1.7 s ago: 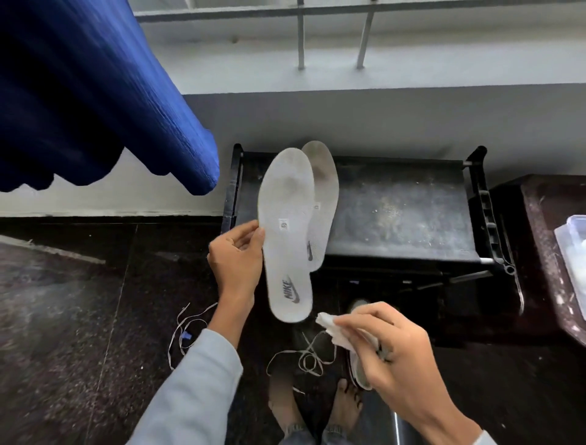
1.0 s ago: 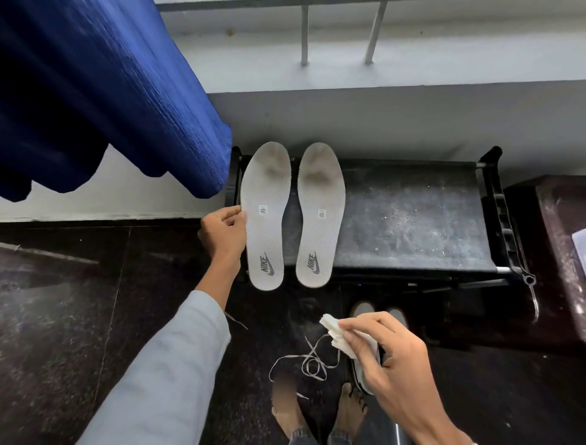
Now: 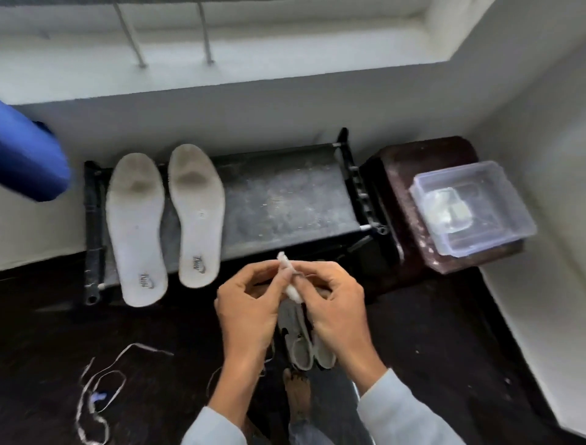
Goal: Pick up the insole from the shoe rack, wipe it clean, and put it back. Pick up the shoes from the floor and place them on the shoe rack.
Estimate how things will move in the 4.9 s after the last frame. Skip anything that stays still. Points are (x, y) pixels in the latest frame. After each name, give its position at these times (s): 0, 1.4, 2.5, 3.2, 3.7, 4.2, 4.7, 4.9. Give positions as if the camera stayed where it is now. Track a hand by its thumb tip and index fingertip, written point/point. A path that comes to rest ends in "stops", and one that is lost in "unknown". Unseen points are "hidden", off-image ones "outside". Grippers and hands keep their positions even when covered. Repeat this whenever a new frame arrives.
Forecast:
white cleaning wipe: (289, 278) (450, 212) stops
white Nike sneaker: (296, 335) (296, 335) (293, 326) (294, 339) (330, 363) (290, 223) (270, 195) (271, 200)
left hand: (290, 270)/(286, 261) (376, 258)/(382, 252) (293, 349)/(287, 347) (294, 361)/(291, 357) (345, 409)/(326, 373) (297, 250)/(285, 230) (277, 210)/(259, 193) (282, 213)/(259, 198)
right hand: (295, 274)/(289, 262) (461, 232)/(463, 223) (312, 349)/(310, 338) (307, 350)/(307, 339) (364, 401)/(356, 378) (324, 231)/(319, 223) (297, 196)/(298, 191) (300, 205)/(298, 195)

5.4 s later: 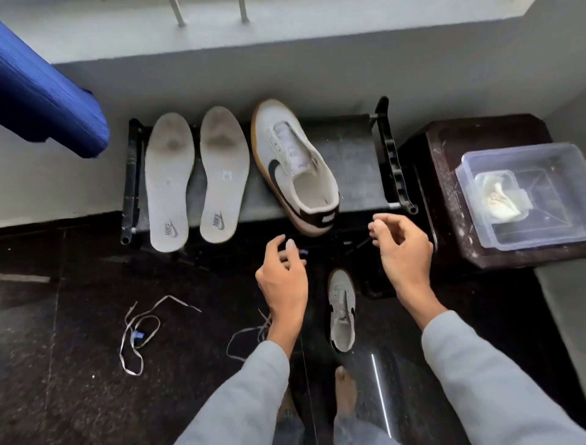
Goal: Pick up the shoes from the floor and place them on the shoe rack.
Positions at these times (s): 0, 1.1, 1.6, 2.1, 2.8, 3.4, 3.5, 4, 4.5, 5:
white Nike sneaker: (342, 310) (344, 311) (360, 338) (413, 321) (381, 155) (382, 150) (383, 143) stops
left hand: (289, 241)/(284, 234) (338, 331)/(337, 325) (350, 361)/(352, 343) (402, 354)/(371, 304) (360, 171)/(365, 168) (337, 158)/(329, 140) (309, 166)/(299, 151) (308, 185)/(270, 163) (289, 180)/(280, 152) (297, 159)/(278, 142)
right hand: (377, 222)/(372, 219) (353, 334)/(354, 326) (370, 364)/(374, 353) (448, 373)/(444, 365) (406, 169)/(411, 174) (410, 155)/(415, 146) (396, 154)/(398, 142) (321, 169)/(326, 160) (321, 167)/(324, 169) (319, 154)/(323, 151)

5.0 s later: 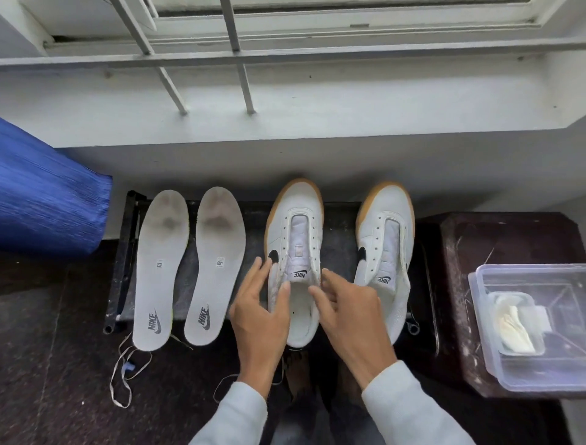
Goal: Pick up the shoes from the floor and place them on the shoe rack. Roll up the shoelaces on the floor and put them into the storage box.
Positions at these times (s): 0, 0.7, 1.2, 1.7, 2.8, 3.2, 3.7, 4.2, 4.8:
white Nike sneaker: (386, 257) (388, 258) (374, 266) (372, 259) (323, 337) hidden hidden hidden hidden
white shoelace: (223, 385) (223, 385) (223, 385) (223, 385) (223, 385) (223, 385) (224, 399) outside outside
left hand: (288, 282)/(270, 256) (358, 291)/(346, 256) (357, 300)/(346, 272) (353, 285)/(341, 260) outside outside (208, 418)/(209, 413) (201, 425)/(195, 410) outside
right hand: (312, 284)/(317, 275) (394, 287)/(397, 273) (400, 288)/(396, 265) (393, 275)/(393, 253) outside (213, 442)/(213, 427) (222, 388)/(216, 381) (198, 417)/(198, 417) outside

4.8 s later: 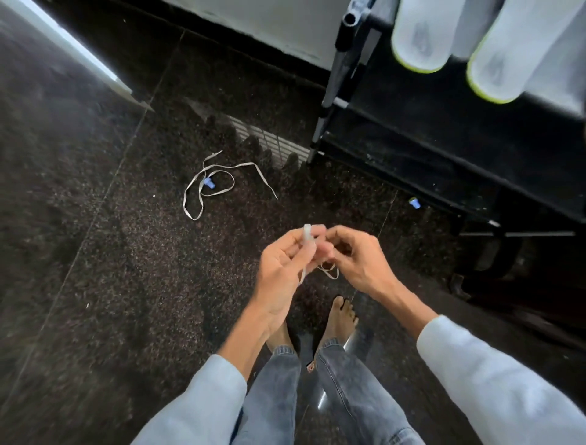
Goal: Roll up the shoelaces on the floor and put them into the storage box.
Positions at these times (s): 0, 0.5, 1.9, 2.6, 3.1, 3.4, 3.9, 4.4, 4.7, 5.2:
white shoelace: (311, 248) (325, 268) (306, 261) (310, 263) (304, 254) (308, 244) (328, 269) (329, 254) (340, 267) (438, 257)
left hand: (314, 244)/(324, 234) (315, 266)/(332, 263) (294, 228)/(324, 253) (298, 223)/(330, 261) (292, 218)/(316, 245) (282, 212)/(330, 231) (308, 225)/(354, 269) (318, 227)/(343, 257) (326, 228)/(363, 266) (424, 206)/(438, 268)
right hand: (317, 247)/(317, 248) (333, 258)/(332, 246) (313, 256)/(317, 261) (312, 236)/(317, 243) (302, 266)/(310, 281) (319, 249)/(321, 258) (326, 222)/(331, 238) (318, 273)/(339, 283) (329, 270)/(348, 242) (401, 260)/(401, 222)

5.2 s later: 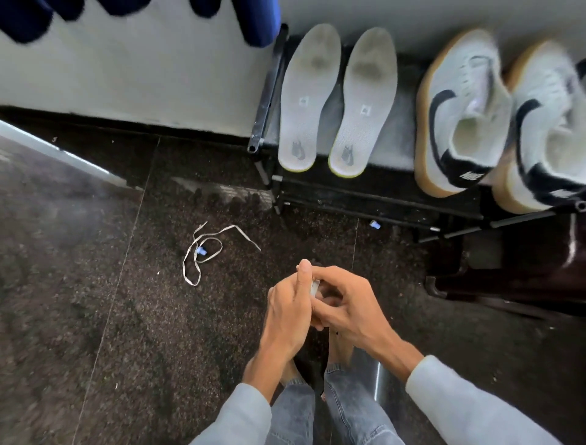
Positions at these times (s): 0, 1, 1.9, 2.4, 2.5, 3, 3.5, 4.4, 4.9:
white shoelace: (315, 289) (477, 234) outside outside outside outside outside hidden hidden
left hand: (302, 261)/(326, 293) (444, 199)/(439, 193) outside outside outside outside outside (204, 314)/(200, 301) (174, 282)/(170, 281)
right hand: (303, 294)/(299, 270) (438, 246)/(443, 233) outside outside outside outside outside (256, 298)/(265, 268) (204, 253)/(203, 236)

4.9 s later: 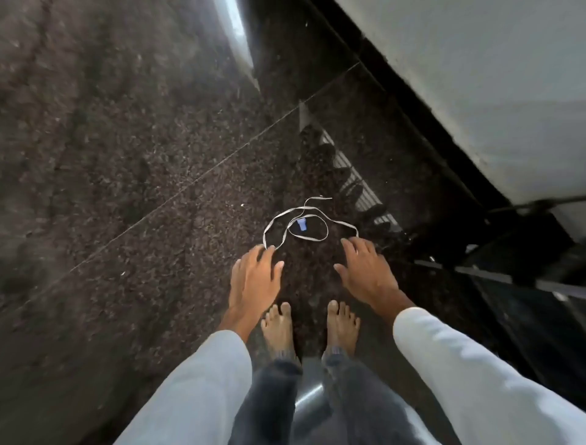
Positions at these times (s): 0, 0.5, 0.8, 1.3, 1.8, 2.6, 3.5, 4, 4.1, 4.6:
white shoelace: (307, 223) (307, 223) (305, 222) (308, 229) (327, 281) (382, 366) outside outside outside outside
left hand: (278, 265)/(270, 255) (273, 223)/(267, 212) (274, 221)/(267, 212) (287, 233)/(289, 208) (320, 272)/(337, 264) (362, 410)/(357, 416) unknown
right hand: (336, 263)/(344, 237) (318, 221)/(325, 215) (322, 217)/(322, 216) (310, 229)/(311, 228) (331, 279)/(336, 270) outside unknown

